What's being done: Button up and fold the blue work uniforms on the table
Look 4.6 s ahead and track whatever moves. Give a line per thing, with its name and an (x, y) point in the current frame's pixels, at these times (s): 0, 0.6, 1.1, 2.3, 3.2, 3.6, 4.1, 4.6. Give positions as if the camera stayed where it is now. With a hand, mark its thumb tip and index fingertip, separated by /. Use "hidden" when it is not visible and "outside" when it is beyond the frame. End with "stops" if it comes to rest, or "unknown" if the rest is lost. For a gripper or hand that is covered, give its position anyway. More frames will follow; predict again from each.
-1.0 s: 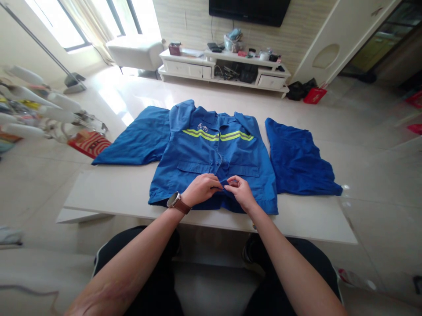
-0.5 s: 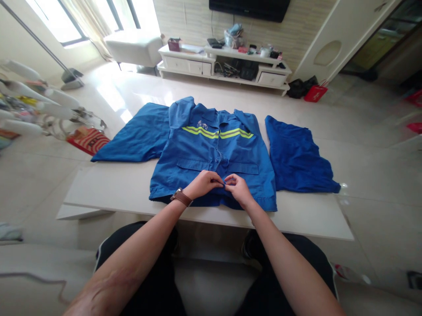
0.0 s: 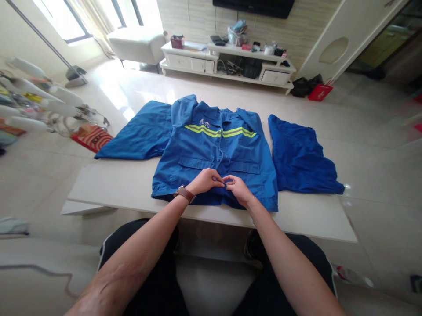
left hand: (225, 186)/(224, 185) (225, 187)/(223, 186) (225, 188)/(223, 186) (224, 185)/(221, 181) (224, 183)/(221, 180) (224, 180)/(221, 179) (221, 186)/(216, 184) (220, 184)/(218, 184)

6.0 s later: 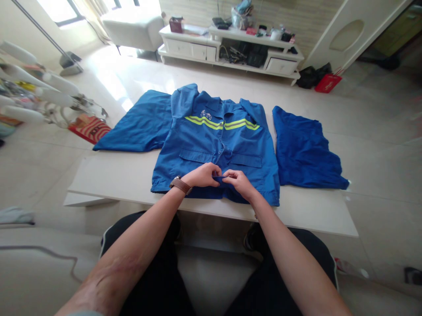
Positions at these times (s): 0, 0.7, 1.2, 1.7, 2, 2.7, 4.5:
blue work jacket with yellow reflective stripes: (218, 145) (220, 146) (218, 149) (218, 157) stops
left hand: (220, 185)/(220, 182) (216, 185)/(212, 184) (213, 191)/(209, 194) (213, 201)/(212, 201) (214, 189)/(218, 192) (216, 192)/(215, 190) unknown
right hand: (223, 179)/(223, 180) (220, 205)/(219, 202) (220, 208)/(217, 211) (218, 189)/(220, 184) (219, 192)/(219, 183) (227, 180)/(226, 176) (220, 185)/(224, 185)

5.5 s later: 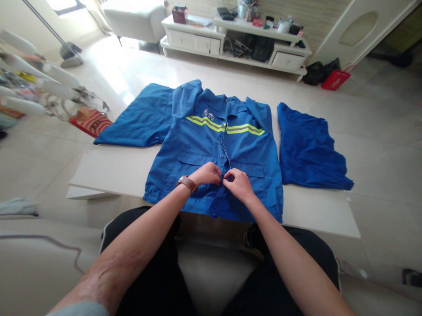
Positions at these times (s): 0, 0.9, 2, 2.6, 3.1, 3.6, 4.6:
left hand: (218, 182)/(221, 181) (221, 177)/(220, 179) (224, 177)/(221, 171) (222, 179)/(223, 171) (219, 181)/(224, 171) (219, 185)/(226, 176) (216, 202)/(213, 197)
right hand: (225, 180)/(223, 180) (224, 180)/(225, 177) (224, 179)/(226, 181) (227, 178)/(224, 179) (226, 177)/(223, 177) (225, 180)/(223, 181) (221, 193)/(223, 194)

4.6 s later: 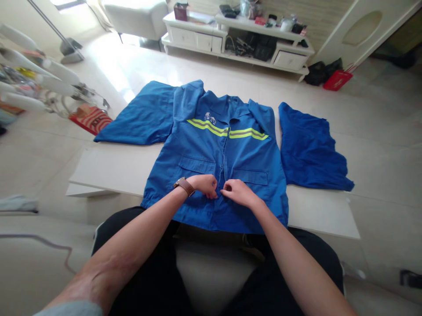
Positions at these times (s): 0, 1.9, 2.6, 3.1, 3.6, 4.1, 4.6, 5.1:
blue work jacket with yellow reflective stripes: (222, 158) (225, 184) (227, 172) (226, 168) (227, 167) stops
left hand: (216, 201)/(214, 196) (160, 213)/(160, 215) (218, 194)/(217, 194) (220, 189)/(217, 191) (220, 188)/(221, 189) (227, 185)/(226, 188) (227, 185)/(224, 188) (221, 185)/(225, 187)
right hand: (222, 192)/(224, 194) (284, 242)/(276, 231) (230, 195)/(223, 187) (230, 189)/(224, 187) (232, 184)/(225, 181) (239, 188)/(235, 189) (238, 187)/(238, 189) (237, 189)/(232, 190)

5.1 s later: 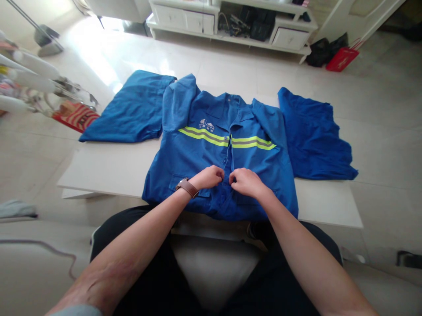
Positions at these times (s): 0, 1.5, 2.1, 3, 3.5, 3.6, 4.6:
left hand: (219, 180)/(223, 183) (223, 186)/(222, 188) (222, 186)/(223, 186) stops

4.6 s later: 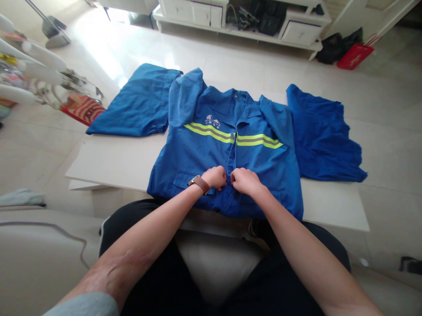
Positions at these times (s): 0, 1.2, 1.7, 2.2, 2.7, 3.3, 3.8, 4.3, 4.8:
blue work jacket with yellow reflective stripes: (231, 156) (231, 156) (231, 156) (232, 157) (232, 157) (232, 167) stops
left hand: (224, 184)/(224, 185) (223, 184)/(225, 182) (224, 184)/(225, 181) (225, 185)/(224, 179) (226, 183)/(224, 178) (226, 207)/(222, 208) (223, 179)/(224, 179) (229, 172)/(231, 169) (228, 170)/(233, 170)
right hand: (236, 182)/(232, 183) (231, 181)/(230, 179) (232, 180)/(229, 177) (229, 183)/(230, 179) (230, 180)/(230, 180) (233, 189)/(235, 195) (241, 177)/(235, 174) (243, 177)/(235, 173) (242, 176)/(233, 171)

